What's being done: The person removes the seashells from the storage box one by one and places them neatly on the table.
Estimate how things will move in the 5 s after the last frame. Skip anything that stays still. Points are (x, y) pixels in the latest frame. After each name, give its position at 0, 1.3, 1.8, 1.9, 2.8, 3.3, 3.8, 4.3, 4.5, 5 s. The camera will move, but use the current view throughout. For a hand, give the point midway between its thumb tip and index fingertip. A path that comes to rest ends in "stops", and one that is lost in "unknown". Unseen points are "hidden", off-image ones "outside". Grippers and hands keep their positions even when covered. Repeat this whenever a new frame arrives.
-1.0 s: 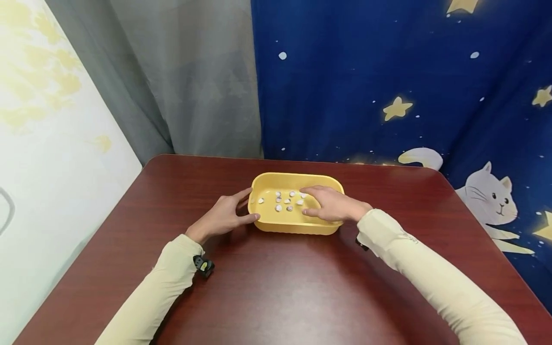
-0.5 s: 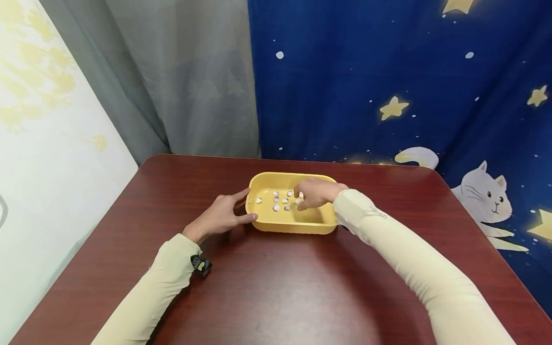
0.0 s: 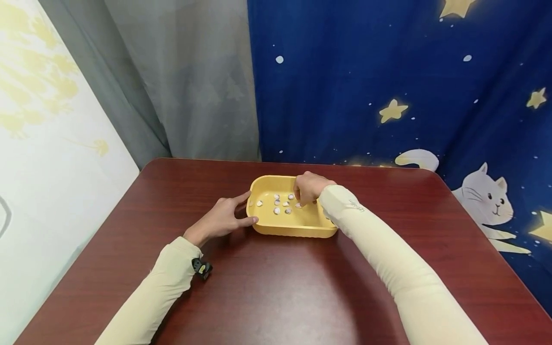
white seashell: (298, 205) hidden (297, 199) (298, 200) (292, 222) (283, 234) (271, 249) (264, 254) stops
right hand: (295, 206) (295, 202) (295, 201) (295, 202) (288, 226) (277, 239) (264, 251) (261, 257) stops

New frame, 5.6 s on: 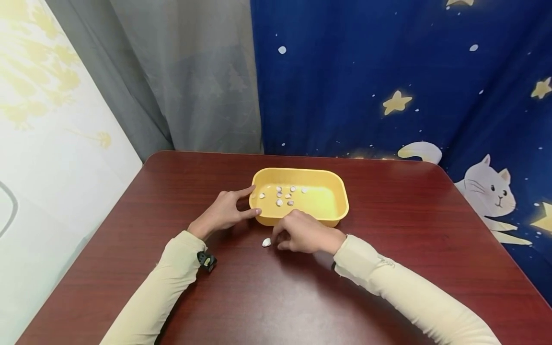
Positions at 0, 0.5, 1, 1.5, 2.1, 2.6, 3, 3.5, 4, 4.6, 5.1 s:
small cream seashell: (288, 196) (288, 196) (288, 196) (288, 196) hidden hidden hidden (292, 190) (303, 198) (298, 217) (286, 236)
right hand: (271, 246) (282, 224) (285, 188) (286, 189) (284, 198) (285, 198) (288, 192) (290, 190) (299, 201) (294, 219) (283, 239)

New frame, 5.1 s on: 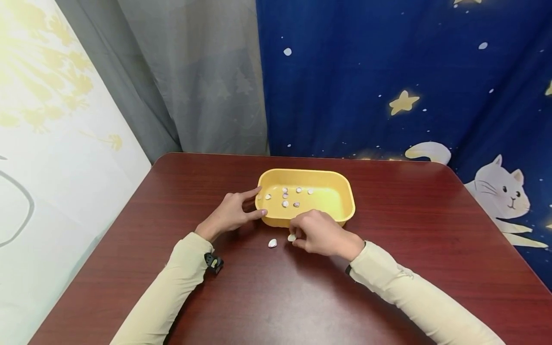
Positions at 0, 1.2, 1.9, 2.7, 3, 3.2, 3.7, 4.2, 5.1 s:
right hand: (289, 240) (283, 247) (280, 242) (282, 198) stops

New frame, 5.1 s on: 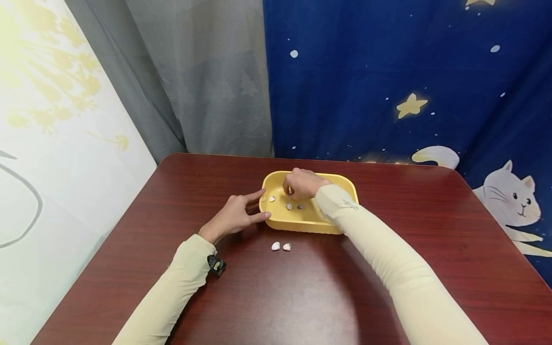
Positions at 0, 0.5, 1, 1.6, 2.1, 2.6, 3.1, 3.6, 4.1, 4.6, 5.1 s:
small pinkish seashell: (290, 196) (293, 193) (296, 197) (303, 210) (301, 223) (298, 236) (297, 247) stops
right hand: (285, 197) (288, 193) (290, 198) (298, 211) (297, 225) (295, 240) (292, 251) stops

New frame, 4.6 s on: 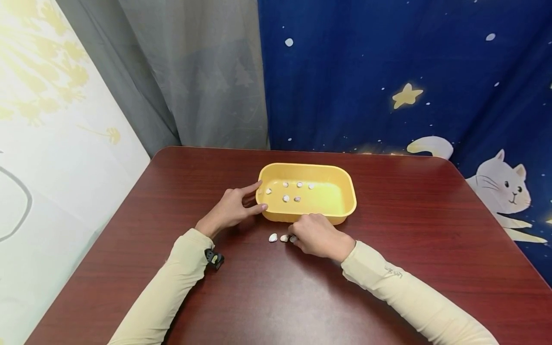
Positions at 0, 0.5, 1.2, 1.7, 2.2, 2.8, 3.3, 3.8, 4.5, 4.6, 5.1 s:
right hand: (291, 242) (289, 240) (300, 234) (299, 214) (294, 198) (294, 184) (296, 183) (297, 184) stops

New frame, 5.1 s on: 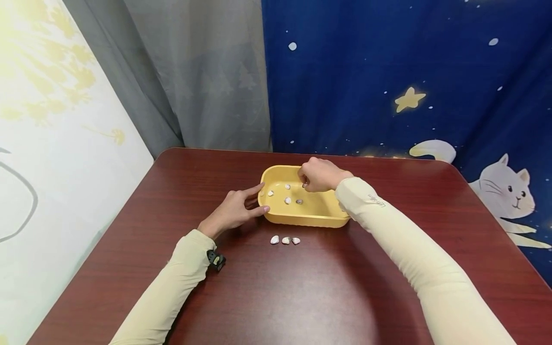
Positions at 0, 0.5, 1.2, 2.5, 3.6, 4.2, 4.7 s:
small gray-white seashell: (305, 185) (309, 188) (310, 200) (309, 231) (307, 243) stops
right hand: (302, 186) (305, 188) (307, 203) (307, 236) (304, 247) (304, 246) (306, 241)

